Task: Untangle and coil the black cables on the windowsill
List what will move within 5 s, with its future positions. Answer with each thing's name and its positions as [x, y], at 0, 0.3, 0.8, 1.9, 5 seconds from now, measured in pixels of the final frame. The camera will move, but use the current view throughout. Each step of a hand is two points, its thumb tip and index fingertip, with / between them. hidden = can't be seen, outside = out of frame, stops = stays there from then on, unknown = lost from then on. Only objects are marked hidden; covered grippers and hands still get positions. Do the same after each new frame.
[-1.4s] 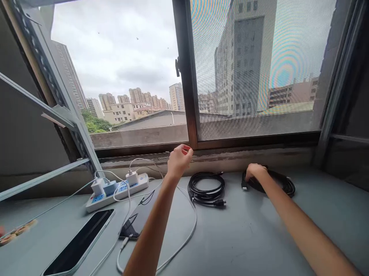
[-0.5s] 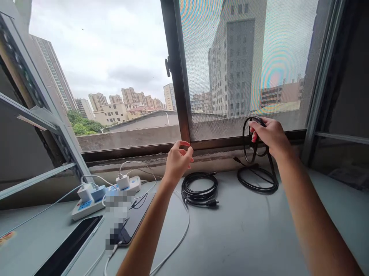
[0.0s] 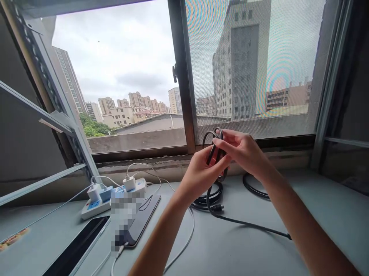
black HDMI cable: [215, 165] [207, 171] [200, 171] [204, 154] [218, 180]
left hand: [236, 154]/[232, 161] [213, 138]/[213, 153] [204, 135]/[207, 151] [145, 130]/[150, 133] [124, 138]/[135, 135]
right hand: [214, 139]/[222, 147] [209, 152]/[220, 166] [205, 170]/[220, 186] [280, 111]/[278, 96] unknown

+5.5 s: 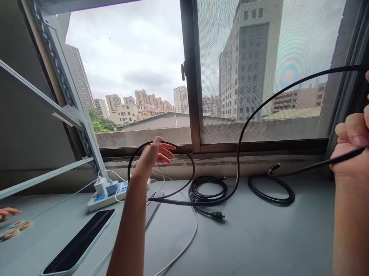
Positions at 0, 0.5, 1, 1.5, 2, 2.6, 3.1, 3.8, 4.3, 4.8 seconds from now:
black HDMI cable: [225, 178] [227, 170] [224, 168] [218, 180] [237, 176] [238, 156] [228, 151] [221, 150] [224, 141] [218, 150]
left hand: [163, 137]/[175, 150] [172, 134]/[182, 155] [179, 133]/[174, 152] [206, 136]/[203, 159] [215, 145]/[217, 173] [216, 150]/[200, 132] [206, 139]/[207, 152] [199, 138]/[187, 155] [201, 136]/[195, 154] [194, 135]/[187, 153]

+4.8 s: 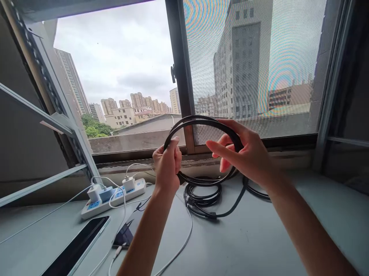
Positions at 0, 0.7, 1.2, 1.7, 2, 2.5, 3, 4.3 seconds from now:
black HDMI cable: [204, 153] [233, 158] [231, 148] [241, 136] [233, 135] [227, 159] [213, 159] [202, 156]
left hand: [181, 139]/[174, 158] [215, 161]/[221, 185] [216, 171]/[213, 193] [214, 183]/[238, 170] [179, 143]/[215, 138] [190, 135]/[214, 139] [194, 136]/[209, 143] [181, 135]/[191, 151]
right hand: [209, 146]/[210, 123] [244, 125]/[235, 108] [248, 120]/[243, 102] [265, 109]/[262, 90] [259, 108]/[255, 93] [233, 128]/[223, 118] [219, 132]/[221, 122] [210, 141]/[211, 114]

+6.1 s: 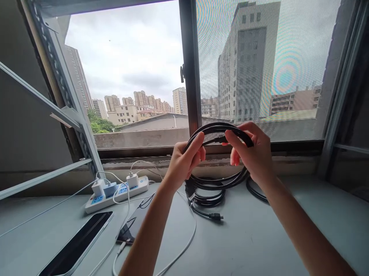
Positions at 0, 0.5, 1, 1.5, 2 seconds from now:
black HDMI cable: [218, 156] [221, 156] [222, 158] [216, 159] [211, 179]
left hand: [203, 133]/[203, 164] [204, 135]/[191, 161] [205, 135]/[190, 162] [202, 134]/[190, 159] [205, 160]/[199, 169]
right hand: [224, 134]/[235, 137] [226, 133]/[236, 146] [228, 132]/[240, 148] [215, 143]/[222, 121] [211, 157]/[210, 155]

